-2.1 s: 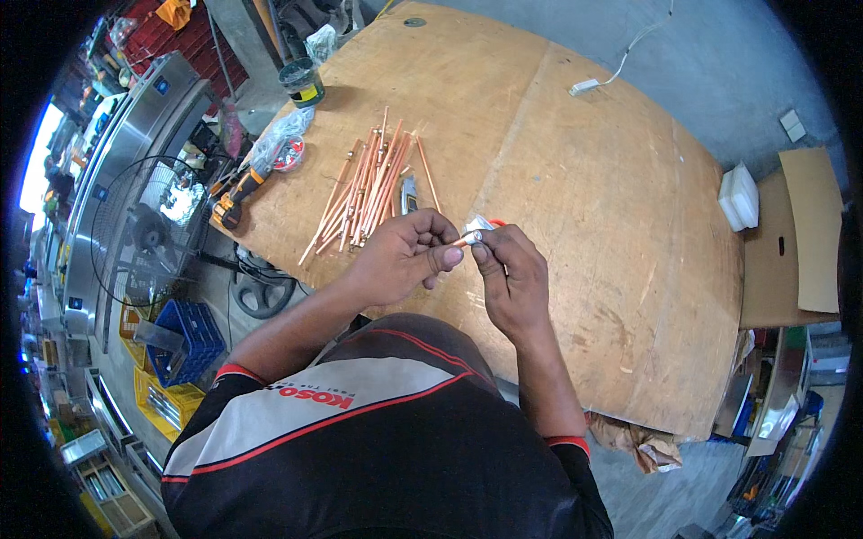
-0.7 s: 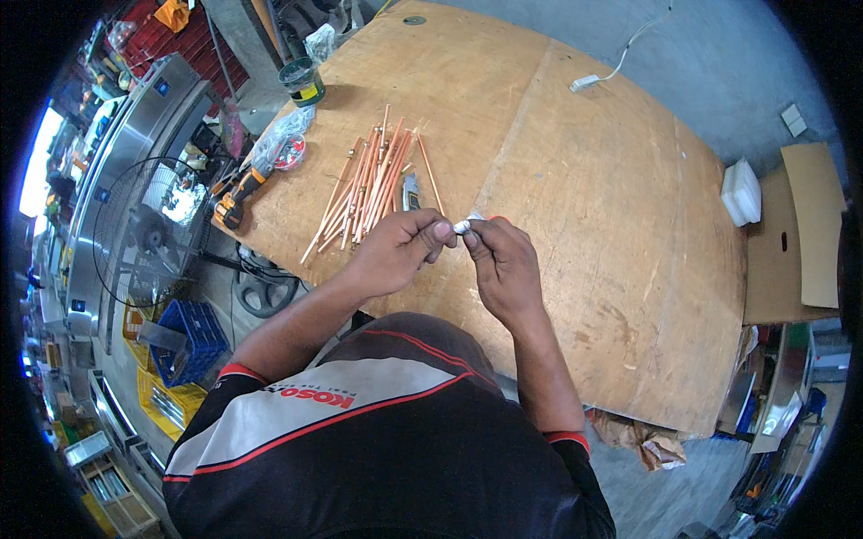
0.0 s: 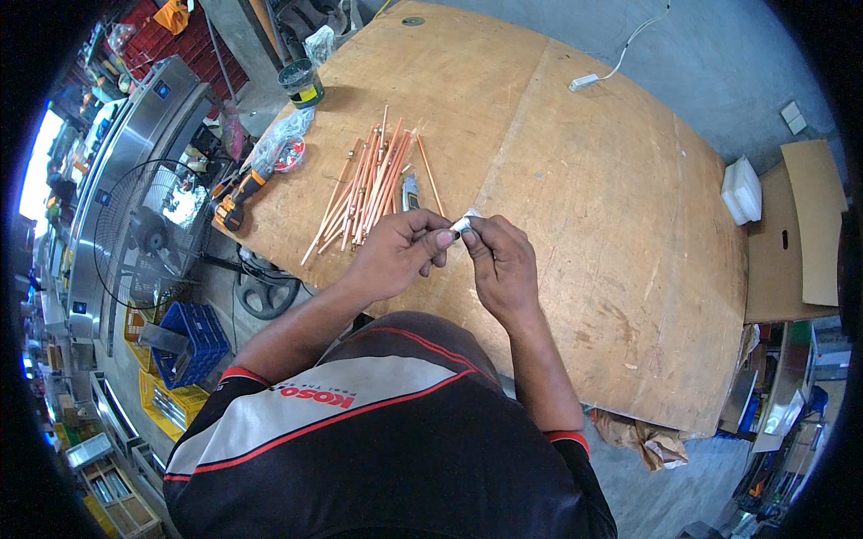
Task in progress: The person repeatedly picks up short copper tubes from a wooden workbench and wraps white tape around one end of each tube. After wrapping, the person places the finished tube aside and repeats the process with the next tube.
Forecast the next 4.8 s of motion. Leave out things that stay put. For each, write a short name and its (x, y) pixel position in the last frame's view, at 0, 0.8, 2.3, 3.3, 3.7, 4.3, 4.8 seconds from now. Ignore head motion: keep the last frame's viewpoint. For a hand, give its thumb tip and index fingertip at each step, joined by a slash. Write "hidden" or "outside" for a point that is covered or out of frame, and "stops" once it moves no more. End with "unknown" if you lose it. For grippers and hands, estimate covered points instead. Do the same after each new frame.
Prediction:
copper tube with end fittings: (446, 234) (400, 263) (410, 238) (444, 235) (392, 284) (357, 233) (315, 283)
roll of white tape: (473, 220) (474, 235) (476, 211) (471, 215) (492, 224) (420, 280) (418, 301)
left hand: (454, 234)/(448, 240) (452, 275)/(448, 255) (452, 242)/(443, 227) (449, 240)/(445, 245) (418, 285)/(402, 275) (345, 185)/(357, 189) (327, 300)/(328, 290)
right hand: (464, 235)/(464, 227) (451, 266)/(465, 222) (459, 234)/(459, 215) (458, 238)/(458, 223) (493, 229)/(491, 218) (417, 266)/(416, 270) (412, 289)/(414, 293)

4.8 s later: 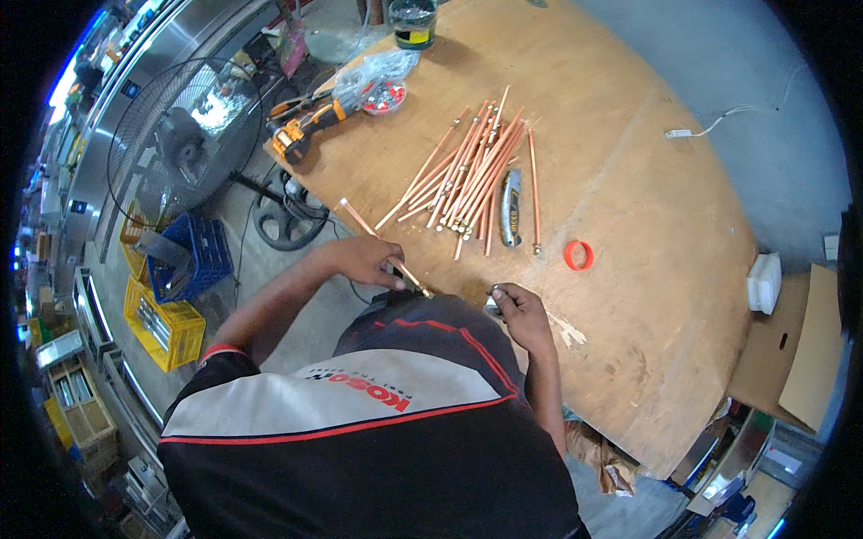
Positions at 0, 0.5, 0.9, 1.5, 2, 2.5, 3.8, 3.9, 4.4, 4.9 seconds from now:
copper tube with end fittings: (386, 252) (428, 240) (503, 234) (506, 232) (513, 237) (522, 252) (531, 244) (534, 244) stops
roll of white tape: (495, 305) (518, 240) (544, 230) (549, 229) (548, 236) (547, 243) (555, 238) (553, 237) (551, 239) (564, 243)
left hand: (397, 275)/(397, 261) (443, 253)/(439, 247) (508, 246)/(511, 230) (524, 240)/(526, 229) (528, 246)/(532, 235) (527, 249)/(516, 249) (538, 251)/(538, 247) (534, 248)/(532, 250) (534, 242)/(531, 254) (537, 246)/(537, 242)
right hand: (495, 292)/(491, 294) (525, 234)/(519, 228) (539, 228)/(533, 220) (531, 240)/(535, 216) (525, 240)/(532, 215) (515, 255)/(540, 223) (541, 252)/(548, 246) (539, 254)/(546, 246) (535, 258)/(544, 237) (545, 259)/(554, 242)

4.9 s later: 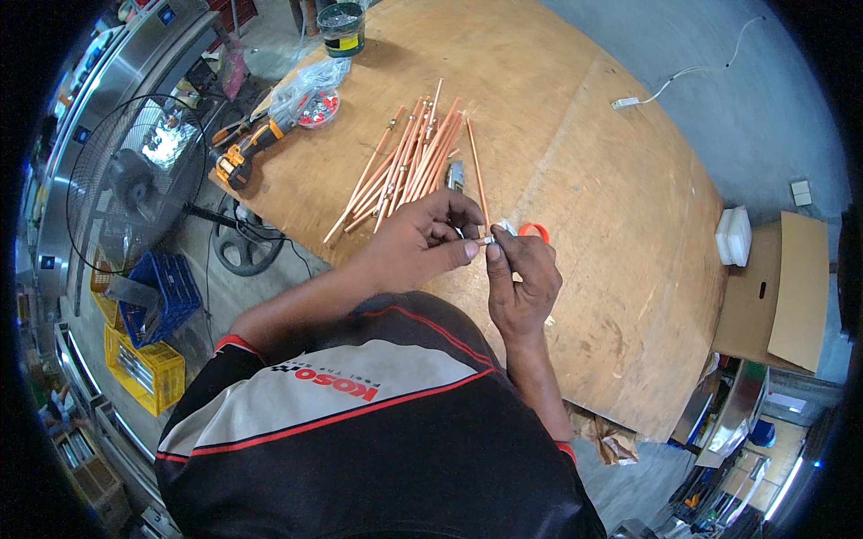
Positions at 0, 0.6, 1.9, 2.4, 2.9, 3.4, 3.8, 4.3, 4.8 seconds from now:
copper tube with end fittings: (475, 243) (475, 233) (479, 227) (377, 207) (379, 213) (381, 246) (471, 236) (469, 249) (472, 239)
roll of white tape: (506, 230) (490, 224) (488, 244) (489, 250) (492, 250) hidden hidden hidden hidden
left hand: (476, 239)/(476, 234) (469, 237)/(472, 220) (477, 233)/(481, 221) (471, 250)/(488, 228) (479, 249)/(485, 233) (480, 247)/(488, 235) (477, 239)/(485, 230) (486, 259)/(488, 244) (481, 254)/(487, 238)
right hand: (488, 249)/(495, 230) (476, 244)/(480, 235) (477, 256)/(480, 246) (486, 257)/(491, 256) (487, 258)/(490, 258) (490, 249)/(489, 246) stops

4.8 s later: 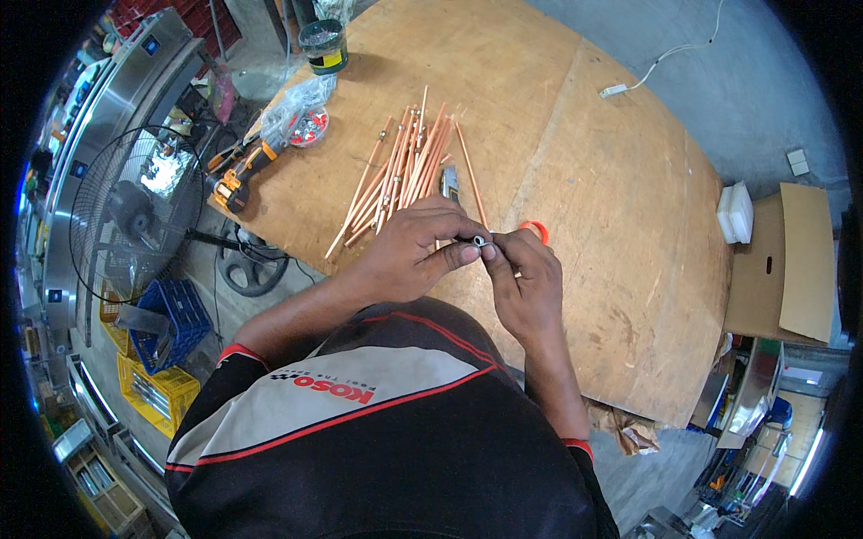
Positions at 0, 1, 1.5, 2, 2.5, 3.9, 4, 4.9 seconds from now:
copper tube with end fittings: (465, 243) (468, 239) (482, 307) (560, 339) (617, 334) stops
left hand: (475, 257)/(480, 240) (464, 230)/(473, 239) (531, 280)/(524, 276) (605, 329)/(599, 315) (621, 335)/(616, 319) (625, 340)/(617, 329) stops
right hand: (483, 250)/(485, 242) (485, 246)/(487, 243) (536, 281)/(533, 272) (608, 330)/(604, 321) (627, 338)/(620, 329) (613, 339)/(621, 319) stops

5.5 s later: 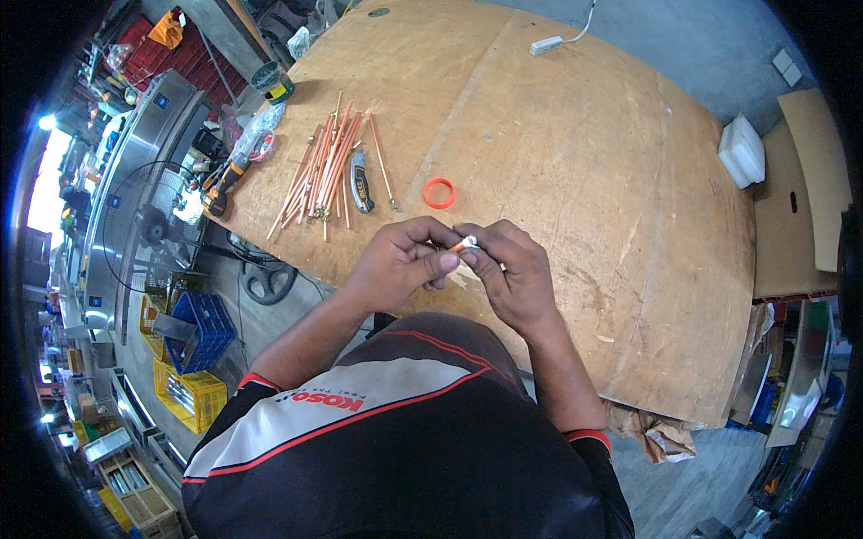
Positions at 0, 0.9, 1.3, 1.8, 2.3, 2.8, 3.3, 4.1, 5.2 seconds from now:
copper tube with end fittings: (454, 249) (462, 242) (455, 247) (466, 239) (415, 248) (460, 239) (466, 235) (469, 236) (454, 248)
left hand: (454, 253)/(461, 251) (459, 238)/(457, 245) (467, 251)/(459, 255) (463, 240)/(463, 242) (461, 240)/(454, 232) (464, 242)/(462, 242) (459, 238)/(460, 238) (473, 244)/(461, 242) (474, 263)/(452, 258)
right hand: (464, 254)/(462, 229) (474, 247)/(476, 239) (476, 246)/(476, 235) (477, 241)/(474, 231) (480, 239)/(480, 231) (478, 237)/(475, 230) (477, 237)/(475, 228) (474, 248)/(478, 237) (462, 266)/(469, 246)

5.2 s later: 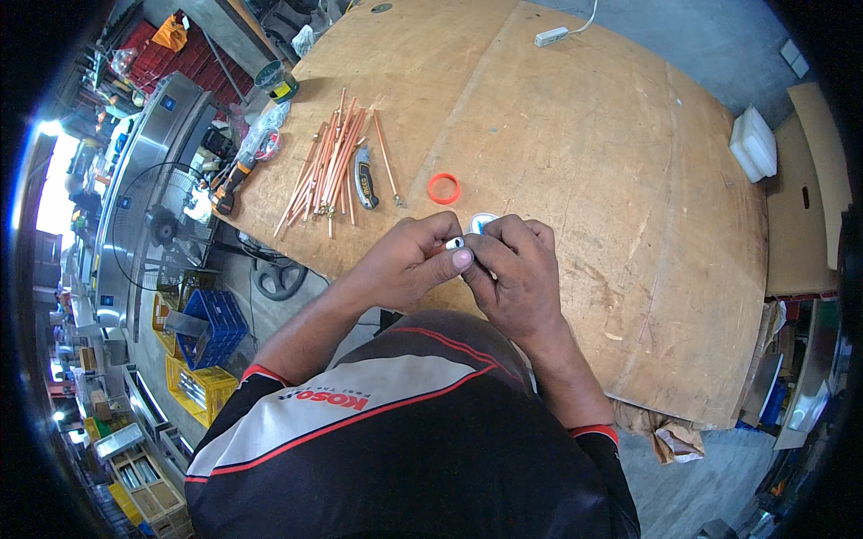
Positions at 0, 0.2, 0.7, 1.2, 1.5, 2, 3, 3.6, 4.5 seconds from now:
copper tube with end fittings: (450, 245) (452, 246) (459, 247) (447, 232) (460, 229) (462, 228) (455, 242) (395, 239) (305, 197)
roll of white tape: (485, 226) (486, 226) (484, 225) (478, 218) (471, 215) (485, 212) (471, 226) (404, 230) (540, 268)
left hand: (471, 261)/(449, 255) (468, 259)/(447, 257) (463, 257)/(450, 257) (464, 240)/(454, 231) (459, 239)/(453, 228) (463, 233)/(463, 229) (458, 238)/(457, 261) (389, 241)/(395, 251) (300, 134)/(292, 128)
right hand: (458, 264)/(466, 244) (459, 264)/(465, 247) (464, 261)/(466, 244) (476, 237)/(473, 228) (473, 232)/(471, 223) (478, 231)/(479, 221) (468, 246)/(466, 236) (399, 244)/(400, 240) (534, 257)/(537, 262)

